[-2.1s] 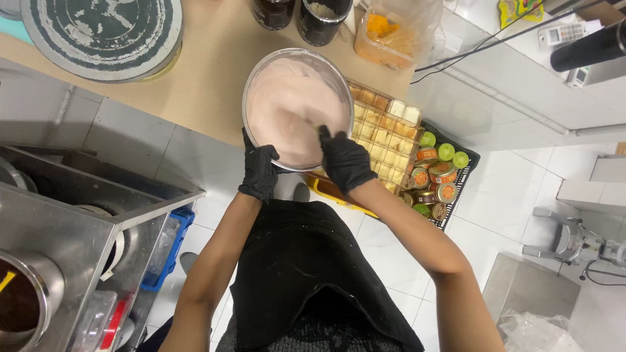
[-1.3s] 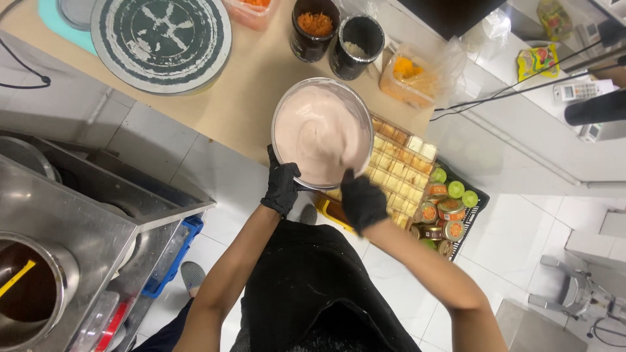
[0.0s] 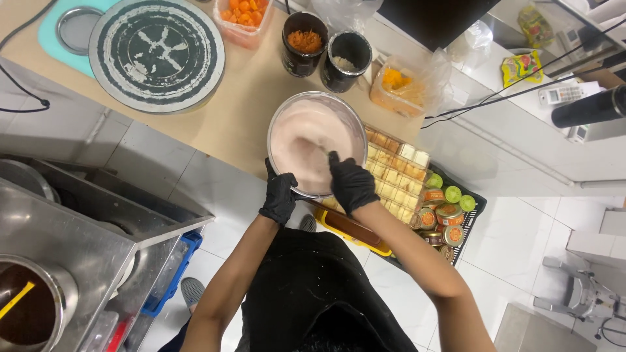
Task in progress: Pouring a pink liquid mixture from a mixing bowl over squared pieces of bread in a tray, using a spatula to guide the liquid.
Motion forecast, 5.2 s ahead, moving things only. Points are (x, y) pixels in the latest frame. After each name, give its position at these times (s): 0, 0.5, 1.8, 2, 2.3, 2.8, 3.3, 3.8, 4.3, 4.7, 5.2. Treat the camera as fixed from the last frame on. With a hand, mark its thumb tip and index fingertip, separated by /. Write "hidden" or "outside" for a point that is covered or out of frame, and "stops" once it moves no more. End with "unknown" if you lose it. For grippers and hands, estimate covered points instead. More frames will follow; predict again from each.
steel mixing bowl: (317, 144) (311, 144) (313, 154) (309, 155) (303, 157) (277, 127) (278, 128) (276, 133) (273, 133) (271, 135) (268, 133)
green-handled spatula: (328, 154) (326, 188) (309, 181) (315, 171) (316, 164) (347, 147) (337, 164) (340, 182) (342, 179) (342, 189) (343, 190)
left hand: (293, 181)/(272, 155) (287, 179)/(264, 153) (291, 193)/(275, 163) (288, 195)/(268, 164) (283, 200)/(261, 166) (247, 172)/(216, 135) (242, 166)/(220, 124) (240, 173)/(217, 131) (244, 178)/(214, 138) (243, 181)/(211, 142) (241, 180)/(208, 141)
right hand: (340, 175)/(335, 152) (329, 204)/(333, 186) (332, 201)/(323, 184) (339, 197)/(332, 178) (342, 191)/(333, 173) (371, 181)/(365, 159) (363, 201)/(356, 176) (363, 218)/(358, 194) (367, 216)/(362, 193) (370, 225)/(363, 202) (368, 224)/(365, 202)

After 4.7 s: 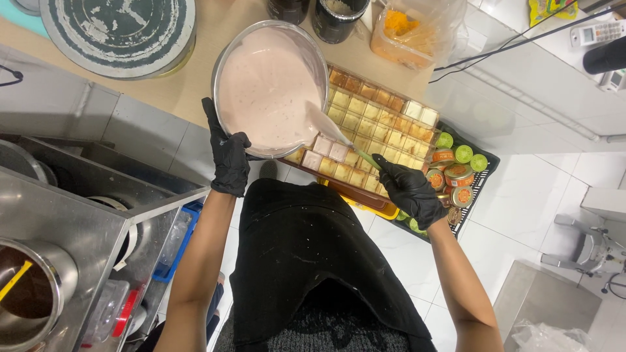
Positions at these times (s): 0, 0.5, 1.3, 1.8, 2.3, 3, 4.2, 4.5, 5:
steel mixing bowl: (271, 89) (267, 88) (271, 90) (267, 88) (269, 90) (269, 94) (280, 81) (285, 81) (283, 76)
green-handled spatula: (351, 145) (352, 145) (357, 144) (356, 146) (351, 141) (351, 149) (356, 153) (357, 123) (354, 134)
left hand: (245, 141)/(208, 101) (243, 141)/(205, 101) (244, 138)/(208, 99) (242, 138)/(206, 99) (244, 138)/(208, 100) (244, 139)/(208, 103) (253, 128)/(220, 88) (255, 123)/(224, 84) (254, 122)/(222, 78)
right hand: (383, 181)/(374, 156) (381, 180)/(376, 157) (387, 178)/(382, 158) (388, 179)/(384, 159) (383, 174)/(379, 155) (386, 177)/(378, 161) (390, 178)/(383, 162) (383, 157)/(381, 139) (380, 163)/(380, 147)

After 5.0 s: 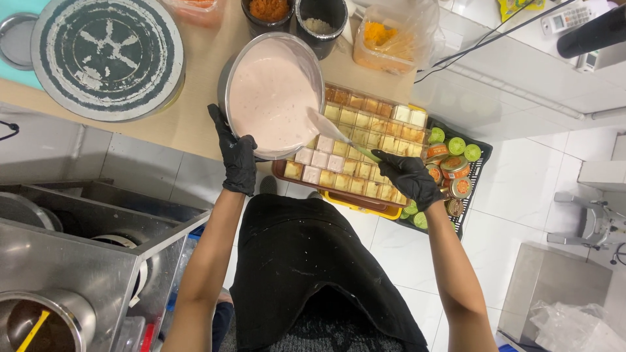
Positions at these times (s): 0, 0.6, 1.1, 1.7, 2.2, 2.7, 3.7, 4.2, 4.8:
steel mixing bowl: (273, 96) (272, 95) (273, 94) (274, 94) (274, 94) (273, 94) (273, 88) (284, 92) (311, 101)
green-handled spatula: (350, 143) (352, 142) (355, 146) (354, 144) (353, 148) (354, 150) (347, 155) (364, 156) (372, 160)
left hand: (250, 144)/(213, 106) (249, 144)/(213, 107) (249, 141)/(213, 105) (250, 144)/(213, 104) (249, 143)/(212, 105) (248, 143)/(211, 105) (252, 137)/(217, 102) (257, 141)/(223, 99) (277, 142)/(251, 98)
right hand: (379, 167)/(377, 152) (383, 172)/(380, 156) (386, 175)/(381, 160) (386, 174)/(379, 157) (382, 178)/(378, 160) (386, 181)/(381, 164) (371, 177)/(368, 163) (396, 188)/(388, 172) (395, 195)/(394, 177)

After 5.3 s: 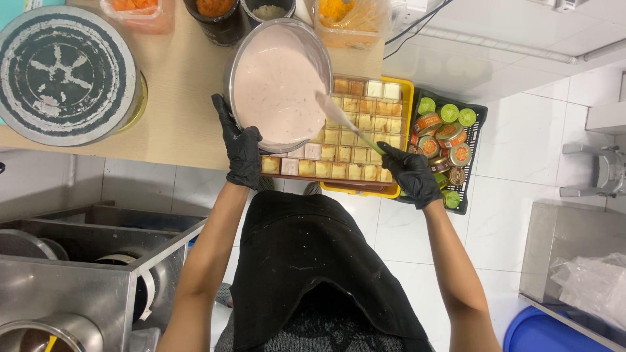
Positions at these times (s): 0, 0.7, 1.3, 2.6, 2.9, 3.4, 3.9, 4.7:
green-handled spatula: (357, 131) (358, 141) (357, 134) (354, 138) (357, 136) (355, 138) (367, 140) (366, 146)
left hand: (254, 135)/(217, 95) (255, 136)/(218, 97) (256, 134)/(218, 97) (252, 136)/(212, 100) (251, 136)/(211, 100) (252, 137)/(212, 102) (250, 137)/(211, 102) (259, 143)/(225, 107)
right hand: (384, 163)/(380, 145) (390, 170)/(385, 155) (391, 166)/(383, 150) (389, 166)/(380, 150) (389, 163)/(381, 147) (387, 164)/(381, 149) (396, 164)/(390, 156) (403, 172)/(396, 160)

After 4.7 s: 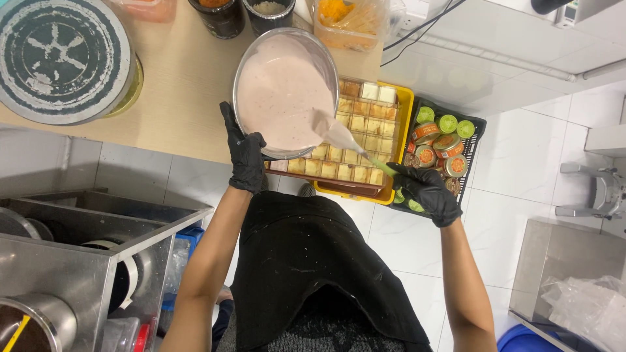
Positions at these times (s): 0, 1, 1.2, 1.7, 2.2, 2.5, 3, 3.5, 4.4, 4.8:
steel mixing bowl: (286, 93) (285, 104) (284, 102) (283, 101) (281, 100) (279, 99) (279, 97) (278, 97) (274, 99) (271, 97)
left hand: (257, 141)/(225, 103) (257, 151)/(222, 111) (256, 150)/(221, 110) (255, 150)/(219, 110) (256, 150)/(218, 111) (256, 149)/(217, 111) (255, 149)/(218, 112) (256, 151)/(215, 110) (252, 150)/(213, 113) (248, 150)/(211, 114)
right hand: (398, 180)/(392, 168) (389, 179)/(386, 163) (394, 186)/(391, 172) (393, 184)/(389, 170) (392, 183)/(390, 169) (388, 174)/(382, 159) (389, 174)/(383, 159) (384, 177)/(380, 162) (394, 183)/(389, 169) (395, 186)/(391, 172)

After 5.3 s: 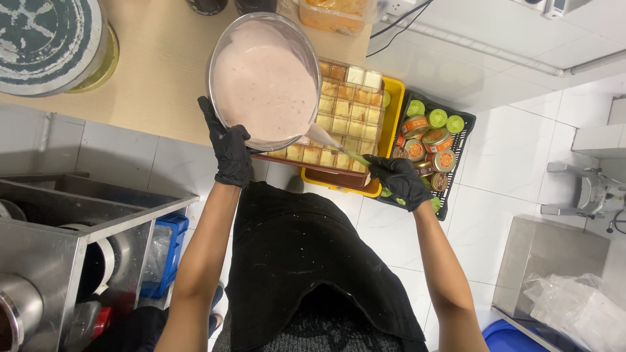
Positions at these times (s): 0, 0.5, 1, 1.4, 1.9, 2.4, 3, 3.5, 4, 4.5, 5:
steel mixing bowl: (264, 81) (268, 71) (272, 70) (275, 65) (278, 66) (280, 65) (281, 65) (277, 65) (272, 63) (281, 58) (282, 53)
green-handled spatula: (343, 150) (354, 136) (345, 135) (346, 120) (349, 126) (351, 129) (347, 134) (344, 137) (356, 142) (337, 140) (352, 111)
left hand: (242, 136)/(203, 97) (243, 122)/(205, 83) (244, 117)/(209, 69) (245, 114)/(211, 68) (246, 112)/(213, 68) (250, 112)/(215, 66) (251, 112)/(216, 66) (249, 112)/(214, 69) (242, 112)/(209, 70) (249, 107)/(216, 64) (252, 102)/(218, 54)
right hand: (369, 170)/(368, 160) (384, 163)/(378, 149) (370, 161)/(371, 149) (366, 150)/(367, 136) (369, 160)/(370, 145) (372, 161)/(373, 145) (371, 165)/(370, 152) (368, 168)/(368, 155) (381, 172)/(377, 160) (361, 165)/(361, 154) (373, 145)/(374, 130)

